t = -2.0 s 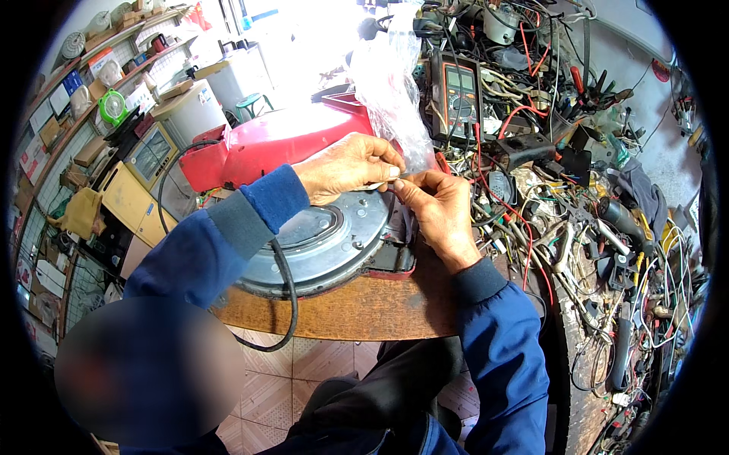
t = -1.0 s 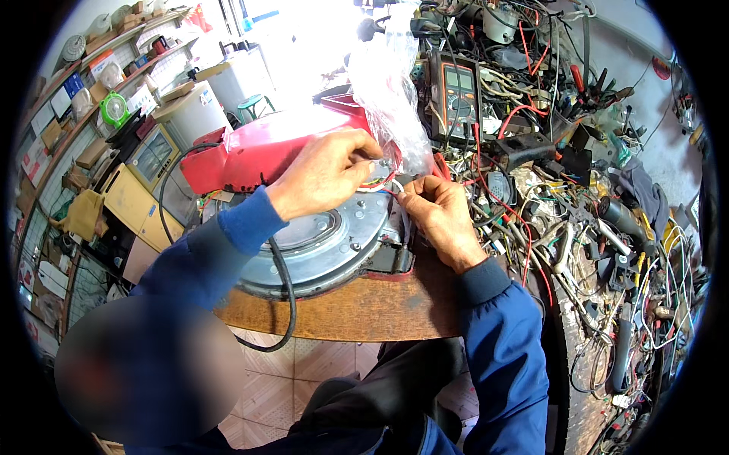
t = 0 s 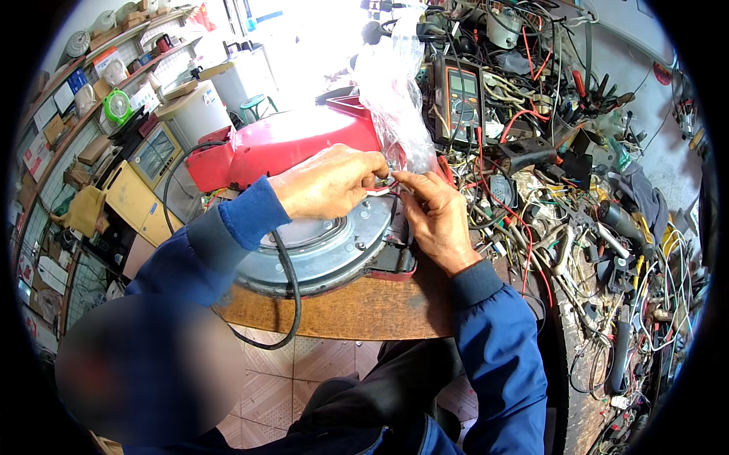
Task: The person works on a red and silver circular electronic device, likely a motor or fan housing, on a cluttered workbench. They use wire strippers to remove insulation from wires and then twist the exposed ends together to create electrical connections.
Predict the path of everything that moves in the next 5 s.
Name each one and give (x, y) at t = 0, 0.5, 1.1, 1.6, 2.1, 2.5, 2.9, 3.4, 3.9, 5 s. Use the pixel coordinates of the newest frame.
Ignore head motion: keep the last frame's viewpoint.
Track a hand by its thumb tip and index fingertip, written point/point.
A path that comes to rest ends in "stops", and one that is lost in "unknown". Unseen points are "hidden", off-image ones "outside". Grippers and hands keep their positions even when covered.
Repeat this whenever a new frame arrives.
red wire with white sleeve: (382, 190) (384, 188) (388, 184) (359, 183) (375, 182) (385, 184) (392, 186) (395, 182) (389, 185) hidden
left hand: (363, 190)/(376, 173) (369, 192)/(373, 179) (376, 184)/(377, 174) (310, 113)/(317, 106) (368, 191)/(370, 174) (375, 189)/(378, 176) (385, 189)/(385, 179) (388, 186)/(389, 176) (386, 191)/(384, 180) (385, 198)/(391, 193)
right hand: (405, 197)/(398, 175) (404, 190)/(406, 185) (400, 192)/(403, 187) (403, 188)/(406, 182) (404, 188)/(407, 185) (403, 192)/(407, 189) (403, 193)/(407, 190) (403, 194)/(405, 193) stops

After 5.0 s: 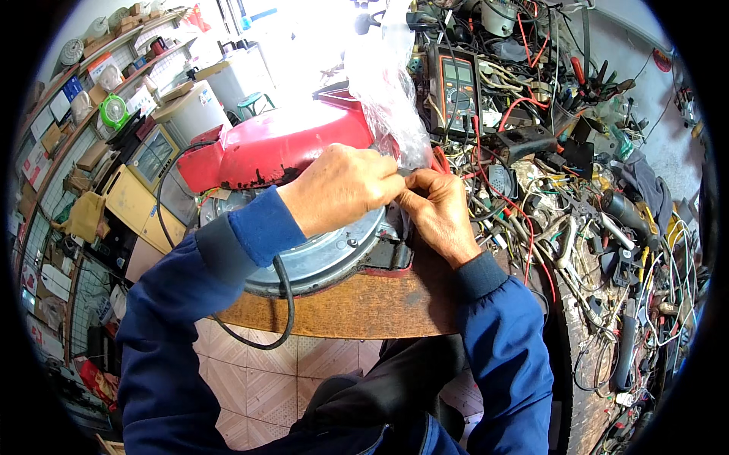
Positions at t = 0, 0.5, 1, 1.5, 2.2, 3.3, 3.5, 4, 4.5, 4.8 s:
red wire with white sleeve: hidden (378, 183) (347, 182) (340, 181) (330, 178) (374, 194) (383, 195) (383, 195) (387, 186) (349, 194)
left hand: (379, 192)/(385, 186) (362, 188)/(366, 168) (316, 186)/(318, 179) (317, 182)/(311, 178) (314, 181)/(311, 175) (368, 213)/(369, 188) (376, 201)/(374, 198) (374, 199)/(376, 198) (377, 183)/(374, 176) (197, 144)/(216, 153)
right hand: (396, 192)/(397, 190) (395, 191)/(396, 187) (370, 197)/(367, 173) (363, 191)/(361, 181) (337, 187)/(337, 177) (401, 199)/(396, 193) (400, 202)/(395, 196) (398, 201)/(395, 197) (406, 196)/(398, 194) (422, 178)/(416, 175)

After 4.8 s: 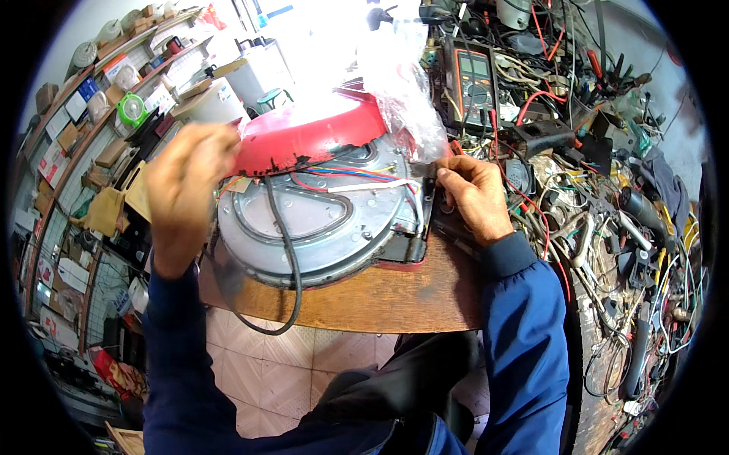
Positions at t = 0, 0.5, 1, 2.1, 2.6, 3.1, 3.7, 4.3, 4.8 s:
yellow wire: (359, 168) (359, 168) (359, 168) (359, 168) (359, 168) (375, 173) (347, 155) (358, 160) (355, 161)
left hand: (211, 137)/(230, 146) (198, 266)/(215, 282) (201, 265)/(217, 283) (202, 265)/(216, 283) (206, 266)/(217, 284) (205, 272)/(216, 289) (210, 272)/(218, 291) (219, 167)/(218, 119) (255, 178)/(258, 134)
right hand: (439, 171)/(433, 168) (346, 391)/(298, 369) (219, 440)/(165, 413) (434, 293)/(453, 320) (429, 202)/(437, 199) (416, 153)/(419, 159) (394, 144)/(397, 147) (405, 151)/(404, 146) (407, 151)/(406, 145)

